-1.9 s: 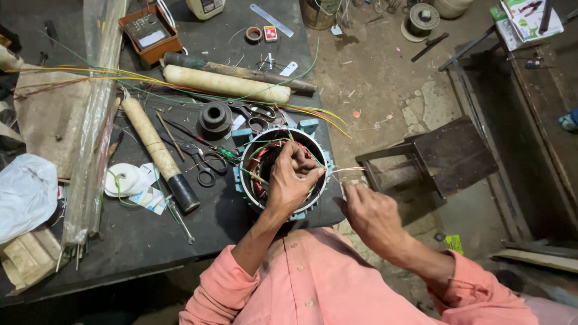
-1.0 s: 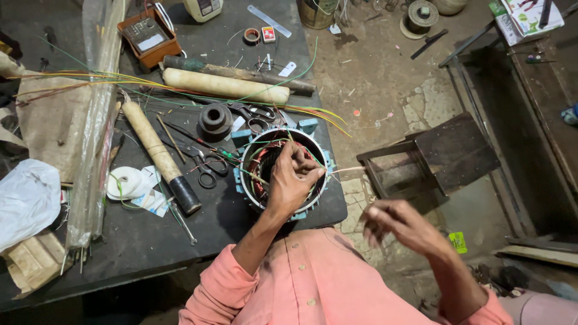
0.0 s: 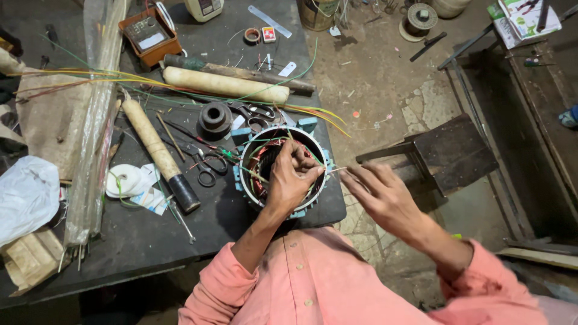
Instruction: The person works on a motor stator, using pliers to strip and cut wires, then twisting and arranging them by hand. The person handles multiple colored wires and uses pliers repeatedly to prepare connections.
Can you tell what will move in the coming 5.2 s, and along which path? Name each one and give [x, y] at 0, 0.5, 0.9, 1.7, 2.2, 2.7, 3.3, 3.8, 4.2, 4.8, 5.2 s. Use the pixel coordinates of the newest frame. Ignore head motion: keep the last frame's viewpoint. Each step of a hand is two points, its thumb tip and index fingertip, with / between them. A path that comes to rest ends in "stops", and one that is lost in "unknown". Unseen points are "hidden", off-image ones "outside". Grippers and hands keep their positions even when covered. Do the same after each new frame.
thin copper wire ends: [343, 169] [345, 168] [345, 174] [339, 181] [338, 167] [345, 173] [342, 177] [346, 173] [339, 171] [331, 175] [339, 175]
left hand: [320, 169]/[302, 160] [322, 168]/[302, 158] [321, 169]/[302, 160] [321, 169]/[300, 162] [321, 167]/[303, 158] [321, 168]/[300, 163] [322, 169]/[301, 165] [319, 170]/[302, 162] [311, 169]/[302, 159] [253, 204]/[244, 199] [269, 200]/[259, 196]
right hand: [361, 194]/[346, 174] [340, 182]/[331, 169] [348, 184]/[342, 184] [339, 178]/[331, 177] [340, 178]/[336, 166] [343, 180]/[338, 179] [334, 177]/[338, 174] [364, 183]/[352, 190] [357, 176]/[357, 174] [333, 173]/[335, 170] [337, 142]/[341, 141]

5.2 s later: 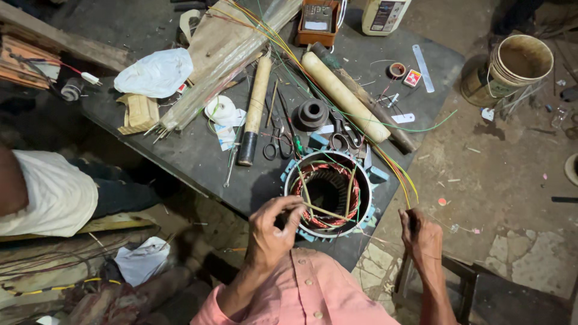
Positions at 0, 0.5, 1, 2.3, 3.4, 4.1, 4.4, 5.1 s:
dark-handled pliers: [190, 5] [190, 5] [190, 5] [190, 5] [190, 5] [191, 3] outside [422, 263]
left hand: [301, 207]/[297, 198] [339, 218]/[325, 202] [333, 224]/[321, 216] [343, 206]/[336, 200] outside outside outside [345, 244]/[355, 234]
right hand: [401, 211]/[407, 214] [383, 205]/[388, 207] [379, 208]/[384, 207] [486, 238]/[479, 237] [345, 226]/[352, 223] [349, 228]/[356, 223] [344, 221]/[353, 215] [397, 304]/[393, 289]

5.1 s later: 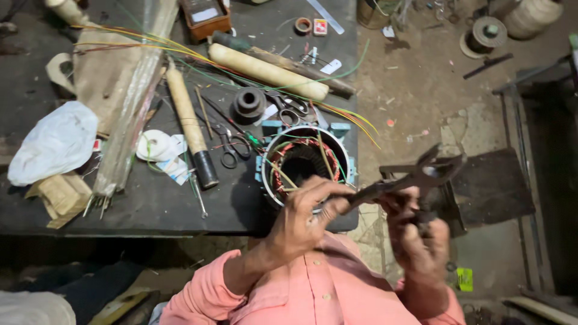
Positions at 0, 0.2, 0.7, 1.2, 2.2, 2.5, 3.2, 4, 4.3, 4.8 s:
dark-handled pliers: [411, 183] [460, 213] [400, 235] [385, 218] [384, 206] [382, 212] [389, 209] [388, 202] [386, 204] [391, 195]
thin copper wire ends: hidden hidden [362, 188] [359, 190] [362, 194] [360, 192] [366, 189] [363, 195] [363, 190] [368, 176]
left hand: [342, 205]/[346, 192] [331, 183]/[340, 163] [337, 181]/[340, 154] [340, 181]/[335, 166] [343, 181]/[332, 170] [343, 180]/[331, 170] [344, 179]/[330, 170] [341, 180]/[327, 170] stops
right hand: [410, 228]/[399, 218] [471, 275]/[452, 264] [401, 263]/[399, 239] [392, 247]/[389, 220] [396, 220]/[407, 197] [389, 232]/[403, 213] [393, 233]/[398, 210] [392, 211]/[409, 191] [391, 224]/[404, 201] [397, 203]/[411, 187]

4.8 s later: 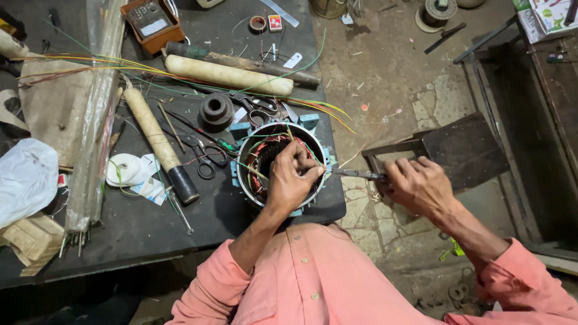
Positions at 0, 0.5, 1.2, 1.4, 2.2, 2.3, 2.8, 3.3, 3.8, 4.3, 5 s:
dark-handled pliers: [372, 177] [370, 184] [427, 201] [414, 229] [341, 211] [340, 208] [340, 206] [340, 207] [339, 205] [340, 201] [340, 205]
thin copper wire ends: [347, 162] [342, 171] [353, 164] [353, 162] [366, 161] [366, 160] [364, 165] [363, 167] [366, 165] [370, 156] [381, 158]
left hand: [320, 168]/[303, 165] [320, 169]/[301, 166] [316, 168]/[304, 164] [313, 167]/[302, 163] [319, 169]/[313, 160] [320, 170]/[313, 161] [323, 171]/[317, 163] [321, 170]/[316, 160] [322, 170]/[318, 162] [315, 169]/[313, 160] [362, 163]/[356, 166]
right hand: [379, 183]/[389, 166] [381, 194]/[392, 182] [424, 224]/[417, 220] [434, 251]/[413, 250] [333, 231]/[329, 220] [332, 226]/[328, 216] [331, 217]/[323, 220] [331, 218]/[323, 215] [329, 218]/[324, 215] [330, 213]/[330, 228] [329, 210]/[328, 223]

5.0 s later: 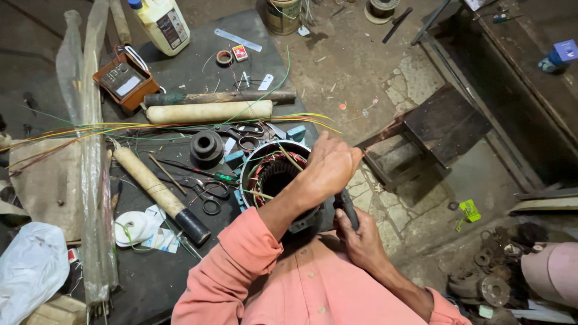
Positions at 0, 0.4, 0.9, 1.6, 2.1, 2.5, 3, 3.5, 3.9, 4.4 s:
dark-handled pliers: [346, 204] [354, 203] [368, 186] [366, 172] [357, 170] [360, 181] [358, 169] [360, 184] [361, 167] [365, 183]
left hand: [354, 159]/[350, 163] [352, 138]/[346, 141] [144, 161]/[132, 157] [315, 179]/[308, 160] [315, 178]/[302, 161] [313, 179]/[304, 175] [315, 177]/[302, 173] [314, 176]/[298, 180] stops
right hand: [337, 211]/[339, 224] [350, 218]/[354, 222] [366, 206]/[361, 202] [383, 186]/[371, 169] [376, 178]/[367, 166] [383, 199]/[371, 195] [380, 173]/[368, 162] [383, 197]/[370, 195] [383, 173]/[372, 162] [376, 199]/[373, 199]

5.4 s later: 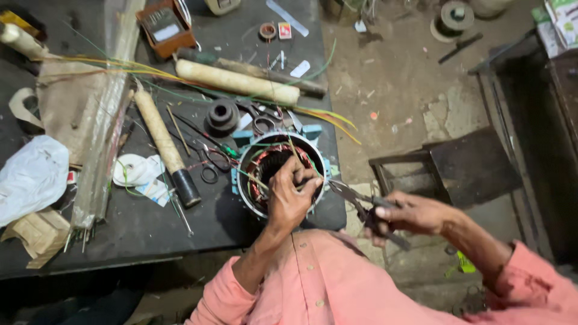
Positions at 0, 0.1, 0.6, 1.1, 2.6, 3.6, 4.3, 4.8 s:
dark-handled pliers: [368, 207] [370, 196] [366, 188] [378, 173] [355, 180] [348, 147] [314, 140] [314, 140]
long green wire: [205, 97] [205, 97] [205, 97] [205, 97] [205, 97] [205, 97] [220, 101] [276, 93]
left hand: [318, 179]/[297, 180] [320, 179]/[298, 180] [319, 179]/[298, 180] [319, 180]/[306, 179] [309, 176]/[293, 176] [321, 179]/[320, 172] [313, 176]/[309, 165] [297, 171]/[297, 157]
right hand: [375, 216]/[373, 221] [374, 212]/[367, 205] [382, 201]/[379, 188] [384, 187]/[380, 198] [363, 195]/[368, 170] [342, 155]/[346, 147] [326, 51]/[326, 51] outside

